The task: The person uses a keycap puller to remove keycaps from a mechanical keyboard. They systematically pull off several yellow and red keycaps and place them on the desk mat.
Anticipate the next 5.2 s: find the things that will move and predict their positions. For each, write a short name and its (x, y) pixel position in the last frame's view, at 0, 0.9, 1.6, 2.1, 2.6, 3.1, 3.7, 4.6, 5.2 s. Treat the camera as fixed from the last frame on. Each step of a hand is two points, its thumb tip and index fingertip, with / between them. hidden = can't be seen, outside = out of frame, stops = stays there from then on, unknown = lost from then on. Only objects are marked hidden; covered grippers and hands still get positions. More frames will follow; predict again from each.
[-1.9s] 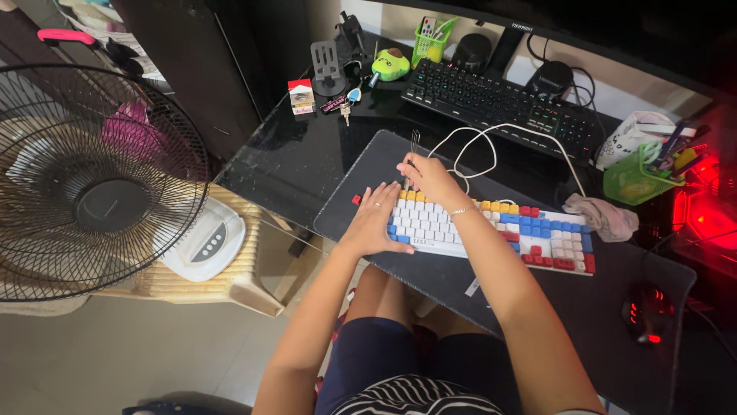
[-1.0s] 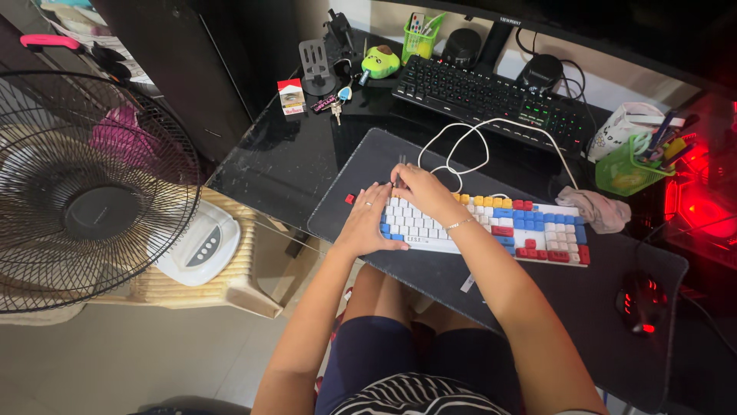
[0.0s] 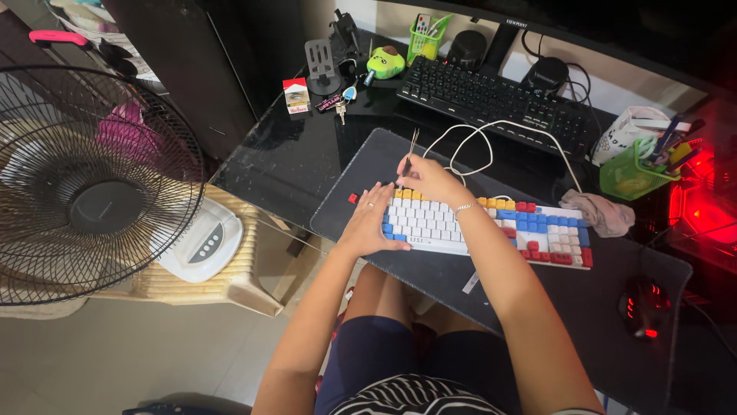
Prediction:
keycap puller: (409, 160) (406, 169) (395, 166) (398, 177) (399, 179) (417, 154) (399, 173) (431, 170) (416, 159)
yellow keycap: (398, 194) (398, 194) (398, 194) (398, 194) (395, 192) (399, 175) (374, 178) (368, 181) (364, 187)
left hand: (408, 251)/(392, 185) (412, 242)/(403, 193) (409, 250)/(388, 182) (407, 250)/(389, 184) (408, 251)/(388, 184) (404, 251)/(387, 188) (376, 181)/(377, 174) (368, 184)/(365, 180) (411, 244)/(388, 179)
right hand: (398, 182)/(401, 174) (396, 168)/(401, 169) (385, 171)/(395, 170) (390, 181)/(400, 180) (395, 184)/(402, 183) (404, 152)/(412, 156) (408, 165)/(403, 167) (425, 167)/(425, 165) (408, 155)/(410, 165)

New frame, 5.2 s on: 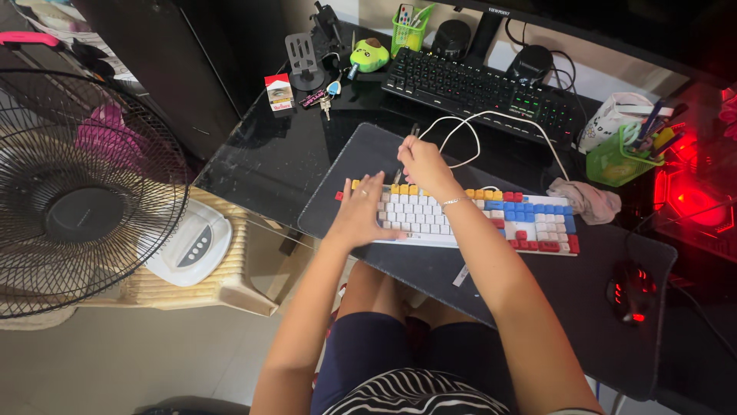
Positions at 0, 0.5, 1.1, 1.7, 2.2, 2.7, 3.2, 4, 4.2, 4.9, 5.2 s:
keycap puller: (407, 152) (398, 159) (401, 175) (421, 151) (415, 161) (422, 162) (405, 158) (406, 176) (408, 174) (443, 139) (424, 150)
yellow keycap: (395, 189) (395, 189) (392, 190) (397, 172) (389, 181) (375, 180) (384, 181) stops
yellow keycap: (404, 189) (404, 189) (404, 189) (404, 189) (404, 189) (404, 189) (404, 189) (404, 189) (401, 189) (407, 153) (396, 167)
left hand: (404, 239)/(379, 174) (409, 248)/(385, 187) (411, 248)/(381, 189) (398, 212)/(379, 175) (392, 192)/(386, 185) (374, 185)/(372, 177) (416, 247)/(391, 181) stops
right hand: (399, 149)/(401, 159) (389, 159)/(394, 166) (395, 176)/(401, 177) (415, 142)/(414, 152) (410, 153)/(409, 162) (415, 158)/(418, 163) (394, 155)/(400, 158) (401, 177)/(406, 178) (406, 171)/(409, 173) (444, 125)/(436, 136) (419, 139)/(414, 150)

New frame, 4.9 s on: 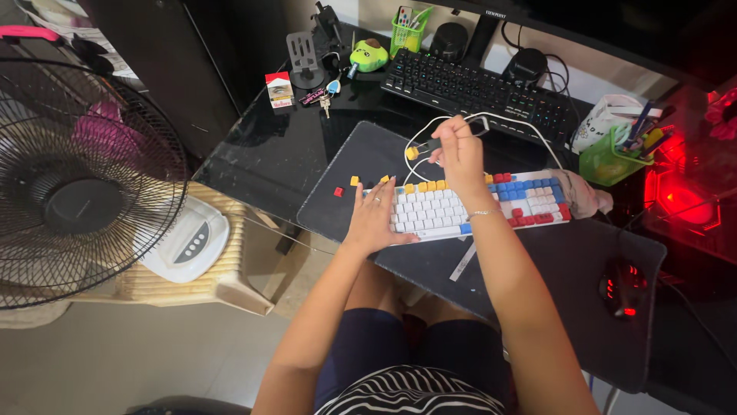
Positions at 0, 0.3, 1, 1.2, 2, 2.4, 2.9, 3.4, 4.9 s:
keycap puller: (443, 139) (424, 151) (405, 166) (403, 167) (404, 169) (397, 170) (405, 166) (433, 163) (426, 167)
yellow keycap: (411, 152) (399, 166) (388, 182) (386, 182) (380, 180) (374, 178) (374, 174) hidden (397, 180)
left hand: (416, 242)/(390, 179) (417, 246)/(391, 182) (388, 187)/(383, 175) (387, 192)/(382, 178) (379, 187)/(375, 178) (376, 180)/(380, 173) (375, 180)/(379, 169) (400, 182)/(402, 180) (354, 193)/(356, 181)
right hand: (444, 126)/(436, 137) (420, 140)/(414, 151) (396, 159)/(395, 164) (398, 156)/(398, 162) (398, 164)/(398, 164) (394, 166)/(391, 167) (408, 158)/(404, 163) (432, 156)/(430, 161) (420, 159)/(418, 165)

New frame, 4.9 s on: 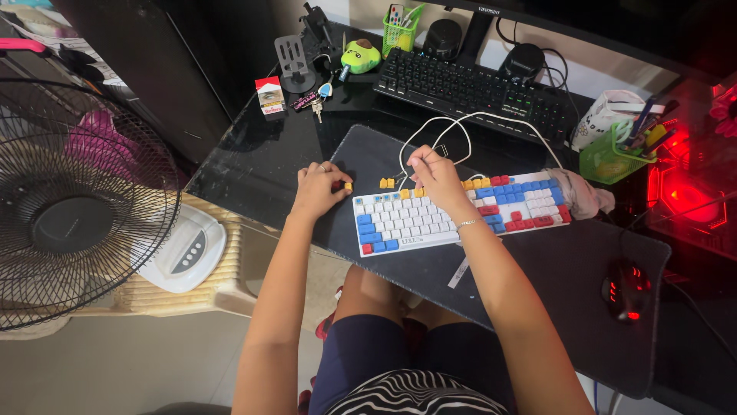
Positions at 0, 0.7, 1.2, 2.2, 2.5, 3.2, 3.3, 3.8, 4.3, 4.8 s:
keycap puller: (419, 167) (422, 166) (417, 168) (427, 166) (423, 167) (423, 167) (423, 168) (424, 166) (424, 166) (435, 165)
yellow keycap: (383, 183) (383, 183) (383, 183) (365, 179) (360, 178) (352, 180) (354, 178) (353, 182) stops
left hand: (349, 194)/(350, 182) (333, 190)/(329, 177) (337, 190)/(333, 175) (375, 183)/(376, 174) (358, 185)/(357, 176) (359, 187)/(351, 180) (355, 176)/(351, 167) (359, 187)/(357, 181) (338, 196)/(336, 177) (367, 181)/(369, 170)
right hand: (413, 159)/(411, 166) (419, 158)/(416, 164) (410, 160)/(408, 165) (423, 161)/(420, 166) (417, 162)/(415, 167) (418, 164)/(415, 170) (418, 163)/(416, 169) (415, 164)/(414, 169) (418, 164)/(416, 169) (430, 161)/(428, 166)

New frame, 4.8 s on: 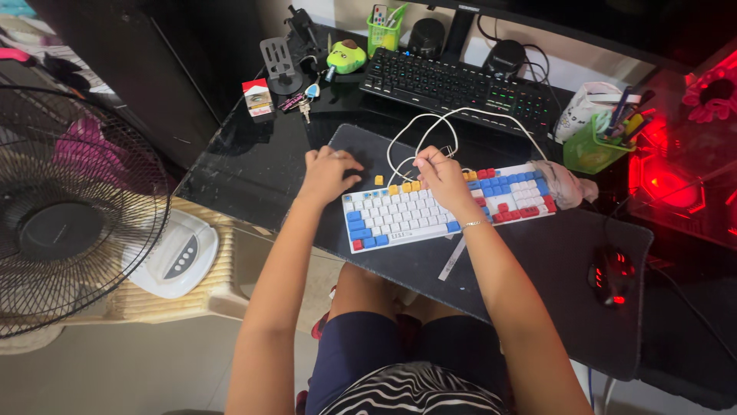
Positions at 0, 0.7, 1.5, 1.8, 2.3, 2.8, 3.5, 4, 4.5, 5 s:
keycap puller: (424, 164) (415, 168) (408, 164) (394, 166) (394, 183) (407, 175) (407, 172) (411, 177) (443, 170) (434, 171)
yellow keycap: (379, 180) (345, 186) stops
yellow keycap: (393, 189) (393, 189) (393, 189) (393, 189) (393, 188) (393, 187) (385, 183) (392, 184) (371, 180) (365, 183)
left hand: (357, 182)/(359, 171) (348, 182)/(346, 176) (398, 212)/(376, 171) (412, 233)/(379, 179) (409, 231)/(383, 188) (412, 233)/(381, 183) (386, 190)/(382, 180) (388, 189)/(387, 183) (372, 184)/(367, 176) (377, 189)/(369, 170)
right hand: (418, 160)/(417, 166) (411, 161)/(408, 169) (403, 160)/(402, 168) (384, 161)/(389, 161) (388, 188)/(393, 186) (393, 164)/(395, 172) (390, 175)/(392, 178) (399, 172)/(402, 175) (431, 165)/(435, 169) (420, 168)/(422, 172)

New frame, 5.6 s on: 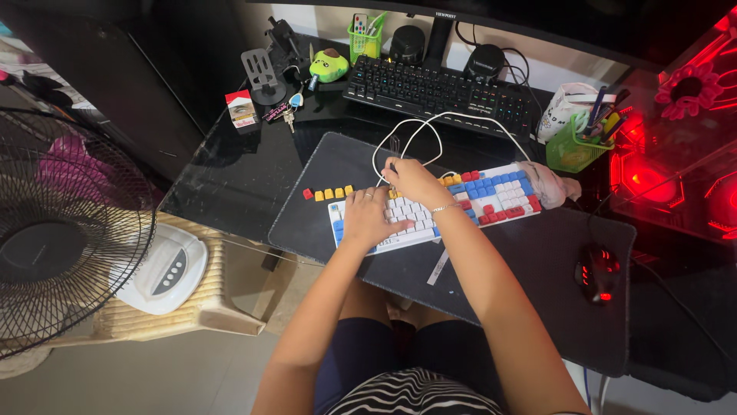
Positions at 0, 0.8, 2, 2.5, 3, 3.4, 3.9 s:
keycap puller: (394, 165) (409, 145) (407, 157) (405, 174) (408, 186) (428, 176) (413, 181)
yellow keycap: (393, 194) (392, 162) (352, 188) stops
left hand: (413, 227)/(386, 192) (404, 209)/(378, 170) (355, 193)/(351, 181) (401, 218)/(386, 196) (409, 249)/(392, 194) (408, 253)/(393, 199) (387, 197)/(389, 185)
right hand: (384, 172)/(389, 178) (401, 136)/(402, 146) (393, 161)/(396, 165) (394, 178)/(398, 179) (402, 183)/(407, 186) (415, 170)/(413, 182) (398, 177)/(396, 185)

